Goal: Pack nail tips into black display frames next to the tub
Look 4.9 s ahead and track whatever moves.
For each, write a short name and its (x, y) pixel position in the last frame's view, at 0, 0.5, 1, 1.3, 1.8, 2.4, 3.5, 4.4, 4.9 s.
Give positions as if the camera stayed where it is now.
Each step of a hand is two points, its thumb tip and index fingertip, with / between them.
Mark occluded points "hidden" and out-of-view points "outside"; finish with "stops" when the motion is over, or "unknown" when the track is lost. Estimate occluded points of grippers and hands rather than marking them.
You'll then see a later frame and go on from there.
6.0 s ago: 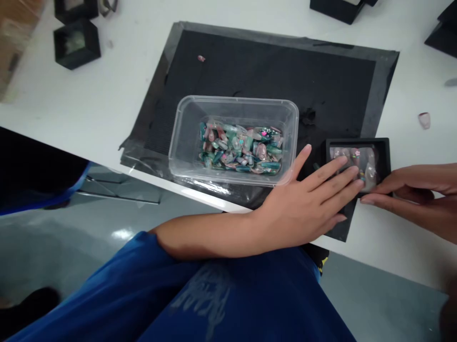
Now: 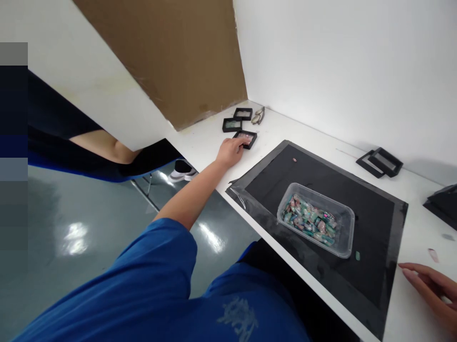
black display frame with pink nail tips: (245, 140) (249, 139) (257, 139) stops
empty black display frame: (386, 161) (386, 161) (386, 161) (386, 161) (386, 161) (385, 161) (400, 197) (401, 199) (409, 198)
left hand: (243, 147)/(250, 141) (247, 146)/(248, 137) (297, 158)/(301, 151) (313, 173)/(320, 167) (311, 181)/(318, 174) stops

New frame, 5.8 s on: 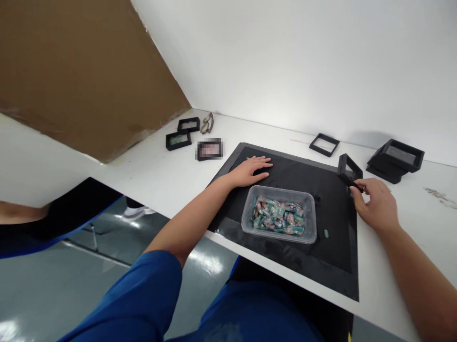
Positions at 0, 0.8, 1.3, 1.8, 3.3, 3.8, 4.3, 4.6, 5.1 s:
empty black display frame: (350, 172) (346, 174) (342, 181) (342, 182) (345, 184) stops
right hand: (353, 188)/(354, 185) (350, 189)/(350, 187) (352, 189)/(347, 190) (340, 194)/(346, 194) (343, 197)/(349, 194) (342, 196)/(349, 195) (343, 194)/(350, 194) stops

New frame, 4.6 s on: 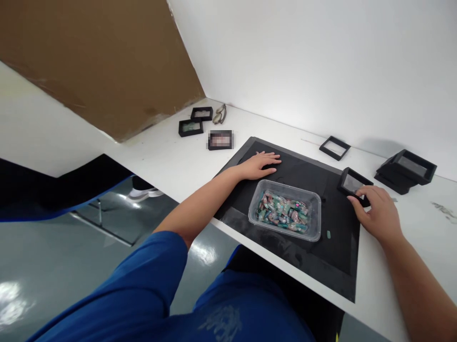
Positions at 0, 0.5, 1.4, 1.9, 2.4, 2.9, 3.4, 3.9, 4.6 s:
empty black display frame: (355, 186) (354, 186) (344, 196) (344, 210) (342, 250) (343, 225) (345, 241) (330, 217) (347, 208)
clear plastic tub of nail tips: (285, 210) (285, 210) (285, 210) (286, 193) (288, 178) (292, 174) stops
left hand: (275, 171)/(281, 163) (275, 170)/(281, 162) (342, 197)/(323, 201) (339, 211)/(331, 213) (343, 253)/(309, 258) (344, 233)/(328, 233) (330, 312)/(356, 217) (333, 271)/(339, 181) (335, 271)/(354, 206)
right hand: (350, 197)/(356, 197) (350, 197)/(355, 197) (390, 190)/(375, 192) (336, 262)/(331, 206) (296, 193)/(294, 192) (340, 223)/(338, 211) (331, 236)/(318, 243) (339, 226)/(340, 211) (336, 227)/(332, 226)

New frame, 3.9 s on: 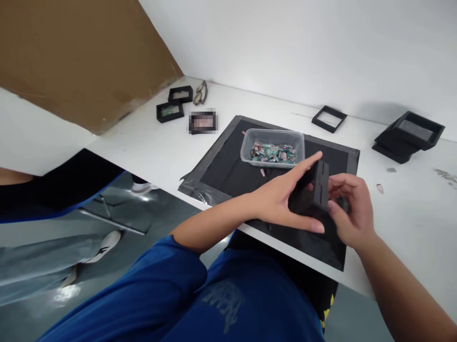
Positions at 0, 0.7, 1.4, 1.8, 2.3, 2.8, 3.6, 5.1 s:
empty black display frame: (314, 193) (332, 181) (311, 191) (315, 199) (319, 203) (313, 213) (321, 206) (326, 169)
left hand: (313, 246)/(325, 152) (317, 246)/(339, 178) (312, 205)/(287, 204) (313, 211)/(293, 214) (312, 233)/(304, 215) (316, 256)/(335, 191) (300, 249)/(315, 158) (304, 185)/(318, 173)
right hand: (324, 201)/(326, 185) (320, 203)/(317, 202) (339, 192)/(346, 189) (319, 211)/(312, 215) (323, 208)/(323, 214) (317, 215)/(320, 222) (355, 212)/(348, 220) (347, 177)/(352, 190)

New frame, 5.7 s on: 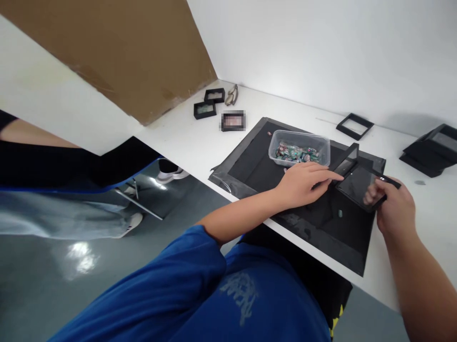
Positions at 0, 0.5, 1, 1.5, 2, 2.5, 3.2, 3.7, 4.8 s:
empty black display frame: (355, 179) (348, 185) (341, 202) (339, 202) (336, 202) stops
left hand: (329, 179)/(342, 178) (322, 179)/(331, 184) (323, 185)/(334, 176) (331, 186)/(338, 170) (330, 183)/(343, 174) (334, 190)/(343, 177) (332, 190)/(341, 169) (333, 190)/(339, 167) (333, 190)/(343, 170)
right hand: (372, 182)/(380, 180) (360, 187)/(364, 181) (356, 197)/(353, 196) (353, 199)/(352, 199) (349, 197)/(349, 199) (348, 197)/(348, 200) (347, 197)/(347, 201) (346, 196)/(347, 201) (347, 197)/(349, 204)

